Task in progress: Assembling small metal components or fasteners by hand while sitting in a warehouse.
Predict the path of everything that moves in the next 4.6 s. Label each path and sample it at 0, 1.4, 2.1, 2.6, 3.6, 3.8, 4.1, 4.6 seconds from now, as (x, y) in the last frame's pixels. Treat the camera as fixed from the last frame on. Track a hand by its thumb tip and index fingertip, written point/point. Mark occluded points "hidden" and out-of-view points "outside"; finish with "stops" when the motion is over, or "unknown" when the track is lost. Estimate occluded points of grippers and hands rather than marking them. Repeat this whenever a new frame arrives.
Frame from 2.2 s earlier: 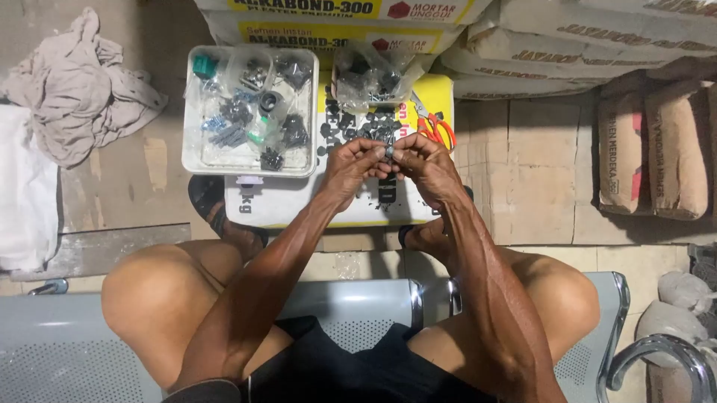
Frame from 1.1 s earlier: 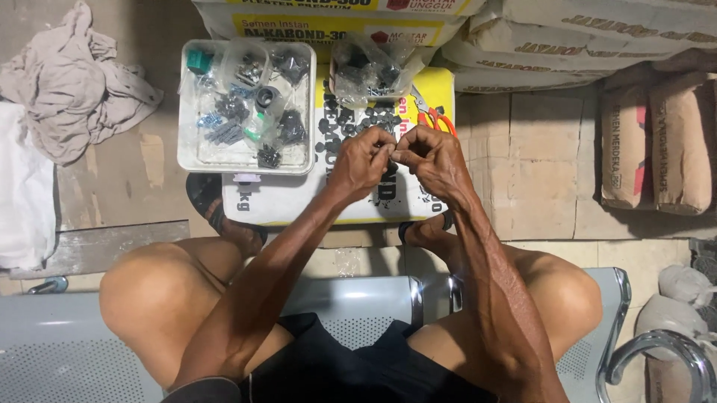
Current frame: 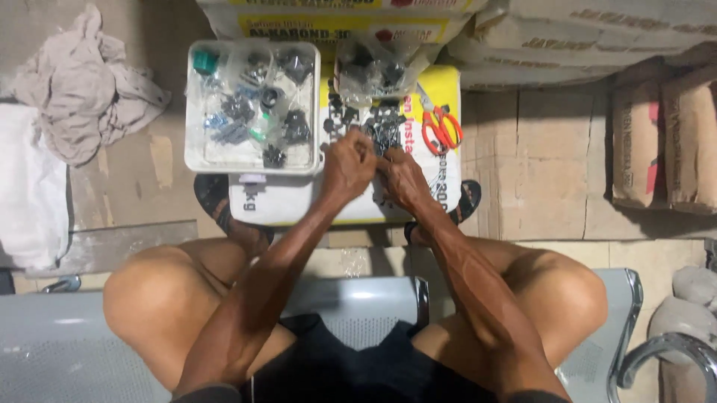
small metal screw: hidden (405, 152) (388, 151) (386, 144) (384, 142) (388, 140) hidden hidden
left hand: (369, 152)/(372, 150) (374, 165)/(379, 166) (386, 152)/(385, 150) (380, 142)/(381, 140) (379, 142)/(381, 140) (378, 136)/(380, 132) (366, 127)/(369, 123) (366, 148)/(370, 148)
right hand: (382, 172)/(379, 171) (405, 153)/(404, 148) (394, 148)/(392, 142) (387, 152)/(389, 140) (386, 147)/(385, 138) (389, 146)/(391, 138) (390, 164)/(388, 159) (387, 157)/(383, 156)

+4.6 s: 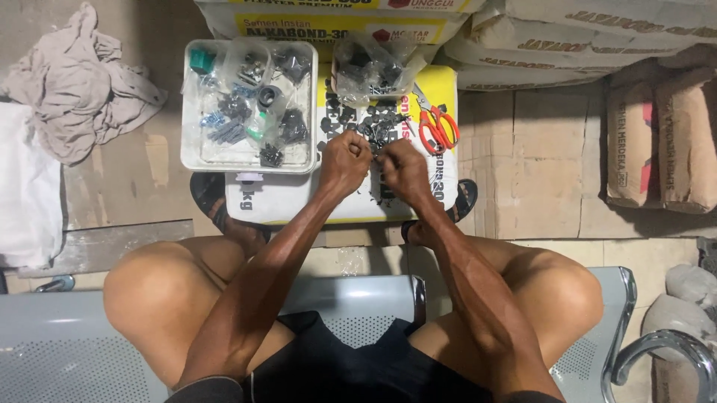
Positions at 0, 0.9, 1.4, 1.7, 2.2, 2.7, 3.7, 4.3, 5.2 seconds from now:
small metal screw: hidden hidden (398, 109) (412, 120) (400, 143) (393, 157) (396, 160) hidden hidden
left hand: (363, 149)/(367, 149) (373, 166)/(377, 168) (397, 115)/(400, 114) (400, 133)/(407, 136) (387, 141)/(394, 144) (381, 157)/(388, 160) (390, 136)/(395, 137) (357, 165)/(360, 161) (380, 127)/(381, 127)
right hand: (384, 158)/(380, 158) (407, 136)/(407, 133) (403, 121)/(402, 122) (426, 125)/(421, 118) (403, 148)/(410, 140) (397, 165)/(398, 158) (401, 165)/(412, 155) (404, 167)/(405, 160) (388, 135)/(389, 125)

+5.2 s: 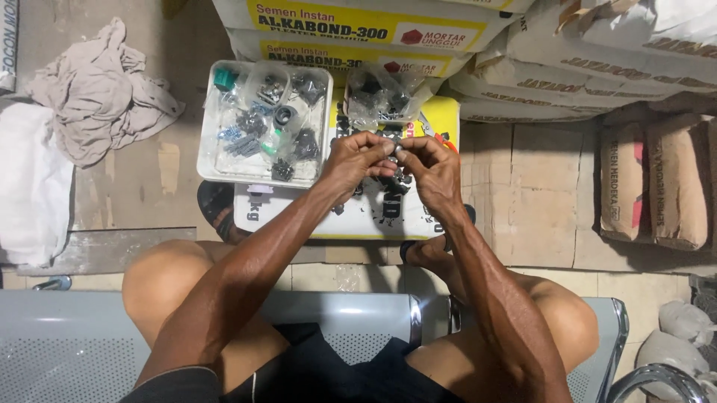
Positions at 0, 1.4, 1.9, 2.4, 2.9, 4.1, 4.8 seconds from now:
small metal screw: (397, 149) (415, 146) hidden hidden hidden hidden hidden
small metal screw: hidden hidden hidden hidden (389, 153) (397, 153) (412, 150)
left hand: (391, 147)/(392, 146) (408, 145)/(413, 142) (373, 133)/(384, 132) (375, 143)/(378, 138) (381, 154)/(385, 153) (384, 159)/(398, 146) (396, 150)/(396, 154)
right hand: (398, 154)/(400, 145) (414, 151)/(419, 150) (402, 176)/(403, 172) (369, 182)/(368, 182) (392, 158)/(390, 150) (402, 167)/(401, 161) (418, 159)/(414, 150)

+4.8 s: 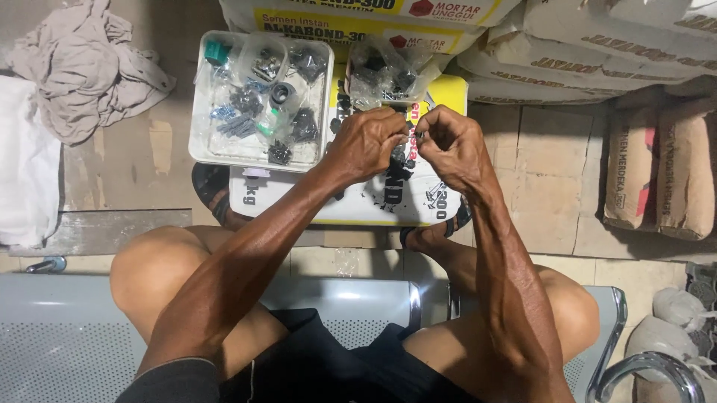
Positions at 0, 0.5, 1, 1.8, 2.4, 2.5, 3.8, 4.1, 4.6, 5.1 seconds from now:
small metal screw: (416, 135) (412, 121) hidden hidden hidden hidden hidden hidden hidden hidden
small metal screw: hidden hidden hidden hidden hidden (396, 145) (411, 123) (414, 136) hidden hidden
left hand: (398, 136)/(399, 139) (404, 118)/(400, 116) (365, 84)/(377, 90) (374, 128)/(377, 126) (383, 129)/(387, 124) (381, 128)/(384, 125) (405, 115)/(408, 120) (407, 126)/(411, 130) (378, 104)/(392, 106) (364, 150)/(366, 147)
right hand: (421, 145)/(417, 135) (409, 120)/(416, 118) (398, 159)/(409, 155) (385, 134)/(383, 122) (394, 151)/(391, 147) (396, 150)/(391, 147) (410, 126)/(416, 117) (409, 139)/(422, 136) (417, 133)/(413, 129) (395, 163)/(395, 162)

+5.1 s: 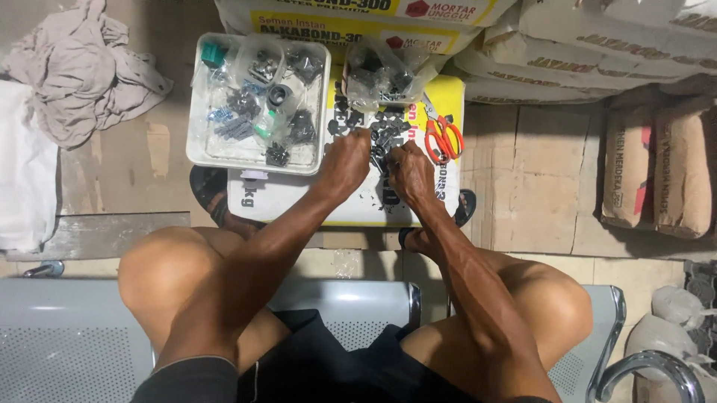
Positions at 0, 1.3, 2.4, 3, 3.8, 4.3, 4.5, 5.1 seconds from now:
small metal screw: hidden hidden hidden hidden (391, 121) (399, 130) (401, 123) (423, 116)
left hand: (361, 150)/(363, 148) (390, 127)/(395, 122) (362, 152)/(366, 147) (361, 131)/(364, 135) (382, 124)/(382, 123) (387, 135)/(391, 133) (391, 129)/(395, 129) (411, 116)/(418, 115)
right hand: (392, 164)/(393, 163) (407, 124)/(404, 121) (403, 168)/(402, 166) (379, 154)/(375, 154) (396, 126)/(395, 122) (394, 131)/(399, 133) (403, 129)/(406, 129) (432, 118)/(428, 120)

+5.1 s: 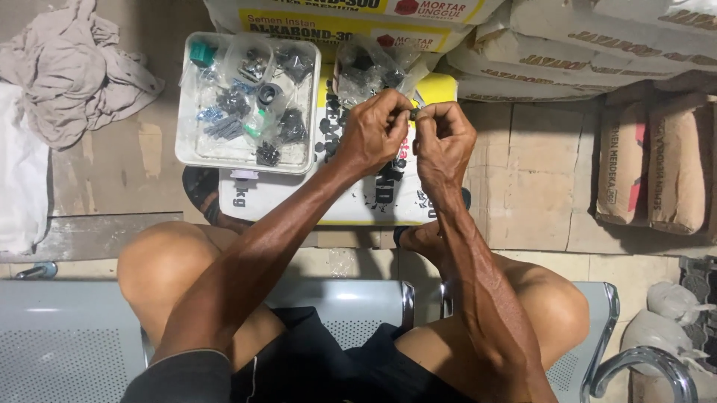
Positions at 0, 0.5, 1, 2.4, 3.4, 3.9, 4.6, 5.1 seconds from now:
small metal screw: hidden hidden hidden (414, 133) (405, 133) (400, 143) (415, 154) (386, 153)
left hand: (402, 114)/(409, 113) (359, 110)/(364, 110) (353, 143)/(357, 140) (394, 133)/(397, 132) (397, 133)/(398, 135) (388, 131)/(392, 132) (368, 158)/(370, 159) (325, 197)/(327, 189)
right hand: (423, 116)/(418, 118) (404, 134)/(406, 139) (377, 150)/(379, 150) (431, 133)/(427, 125) (414, 134)/(411, 131) (394, 149)/(403, 140) (408, 162)/(416, 153) (389, 162)/(391, 152)

